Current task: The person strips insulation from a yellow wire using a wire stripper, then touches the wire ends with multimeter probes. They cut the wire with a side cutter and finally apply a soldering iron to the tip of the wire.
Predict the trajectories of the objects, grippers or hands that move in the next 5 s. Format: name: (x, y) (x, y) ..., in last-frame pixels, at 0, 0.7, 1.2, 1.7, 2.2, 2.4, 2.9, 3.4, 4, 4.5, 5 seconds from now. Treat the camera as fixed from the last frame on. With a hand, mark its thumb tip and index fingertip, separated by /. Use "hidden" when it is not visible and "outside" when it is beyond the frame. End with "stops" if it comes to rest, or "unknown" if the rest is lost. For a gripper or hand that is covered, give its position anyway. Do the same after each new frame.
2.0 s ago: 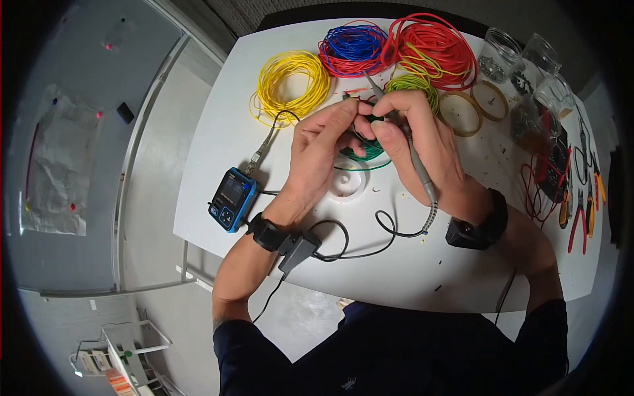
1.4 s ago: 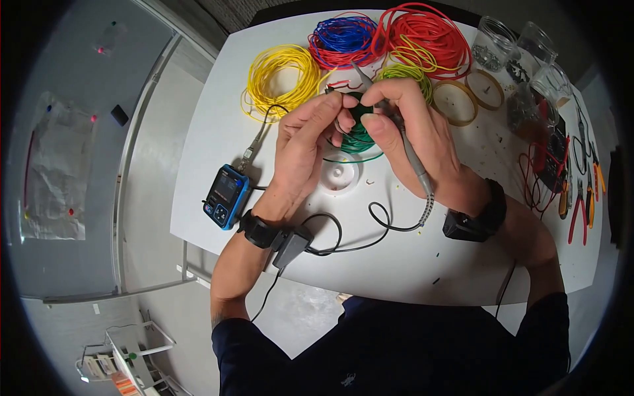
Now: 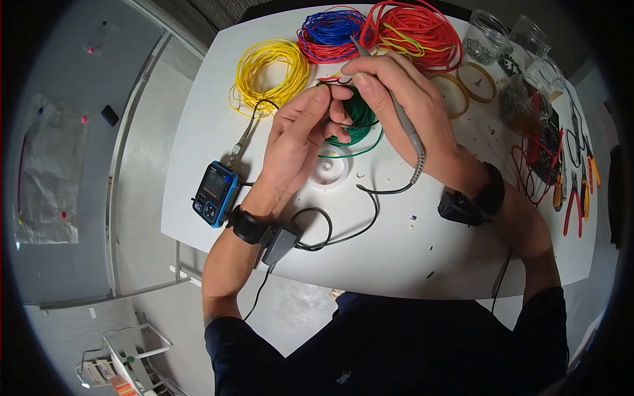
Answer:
gray oscilloscope probe with black ground clip: (398, 109) (395, 107) (394, 108) (394, 108) (406, 95) (395, 102) (402, 91) (367, 58) (334, 51) (322, 52) (323, 51)
left hand: (316, 90)/(348, 95) (329, 99)/(357, 102) (335, 105)/(359, 112) (338, 110)/(360, 110) (353, 122)/(373, 125) (349, 114)/(370, 110) (277, 79)/(313, 71) (268, 42)/(296, 37) (297, 44)/(309, 47) stops
right hand: (361, 80)/(358, 74) (360, 89)/(360, 81) (355, 92)/(356, 83) (354, 92)/(356, 83) (361, 77)/(365, 73) (354, 84)/(357, 77) (357, 77)/(362, 55) (332, 57)/(336, 28) (322, 52)/(323, 40) (313, 56)/(315, 46) (317, 57)/(317, 46)

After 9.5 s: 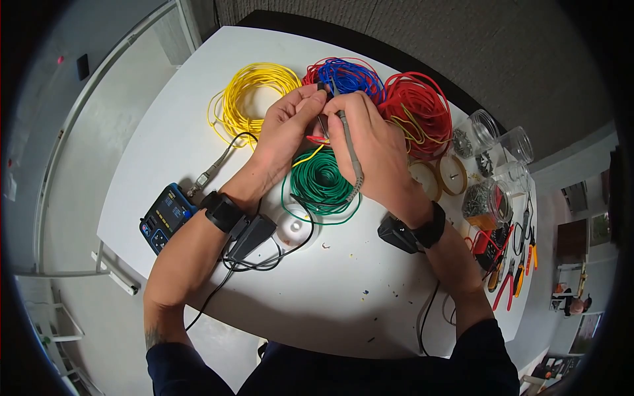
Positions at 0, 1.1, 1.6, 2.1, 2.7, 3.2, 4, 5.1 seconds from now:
right hand: (331, 121)/(338, 113) (330, 125)/(337, 116) (328, 127)/(334, 115) (328, 127)/(337, 118) (327, 130)/(337, 118) (328, 129)/(337, 118) (330, 130)/(334, 117) (325, 121)/(325, 106)

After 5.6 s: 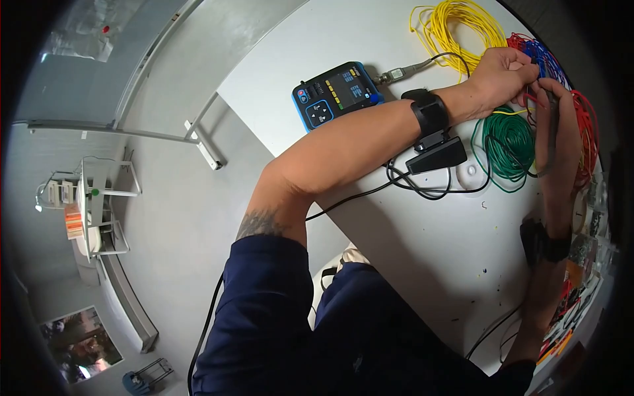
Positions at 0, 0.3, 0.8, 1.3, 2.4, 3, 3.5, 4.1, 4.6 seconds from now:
left hand: (536, 72)/(536, 77) (536, 72)/(536, 76) (536, 71)/(537, 78) (536, 72)/(536, 78) (536, 72)/(538, 79) (536, 68)/(539, 74) (571, 75)/(565, 70) unknown
right hand: (544, 97)/(541, 82) (544, 96)/(542, 81) (544, 97)/(541, 82) (543, 97)/(541, 82) (544, 97)/(544, 85) (544, 95)/(554, 90) unknown

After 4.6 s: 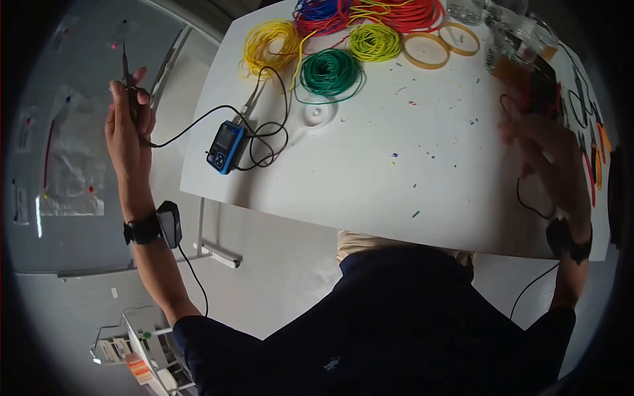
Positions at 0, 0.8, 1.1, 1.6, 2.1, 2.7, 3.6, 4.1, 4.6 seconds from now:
gray oscilloscope probe with black ground clip: (130, 89) (210, 105) (215, 102) stops
left hand: (118, 87)/(151, 73) (208, 113)/(208, 113) (208, 111)/(205, 107) (220, 126)/(221, 121) (235, 148)/(233, 122) (231, 114)/(217, 83) (322, 42)/(305, 31) (312, 40)/(305, 31) (304, 45)/(303, 25)
right hand: (519, 137)/(505, 127) (588, 197)/(581, 185) (591, 201)/(584, 190) (602, 202)/(606, 189) (599, 167)/(604, 167) unknown

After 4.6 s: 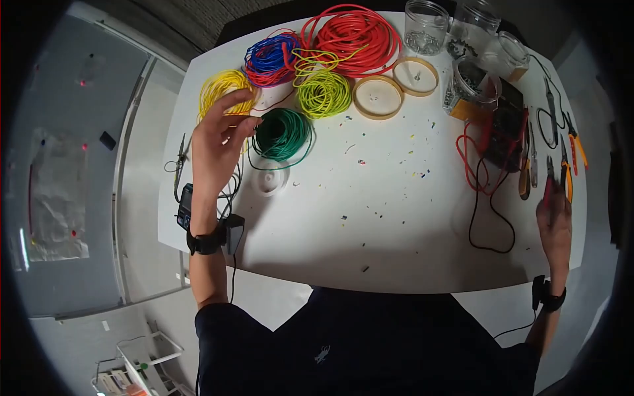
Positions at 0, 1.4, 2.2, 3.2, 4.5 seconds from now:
red-handled side cutters: (553, 188) (329, 128) (331, 136) stops
coil of dark green wire: (281, 135) (292, 143) (284, 133) stops
left hand: (251, 120)/(249, 97) (293, 129)/(301, 130) (293, 135)/(298, 138) stops
right hand: (547, 204)/(559, 184) (332, 160)/(330, 145) (336, 163)/(330, 147) (337, 164)/(340, 154) (331, 164)/(332, 150)

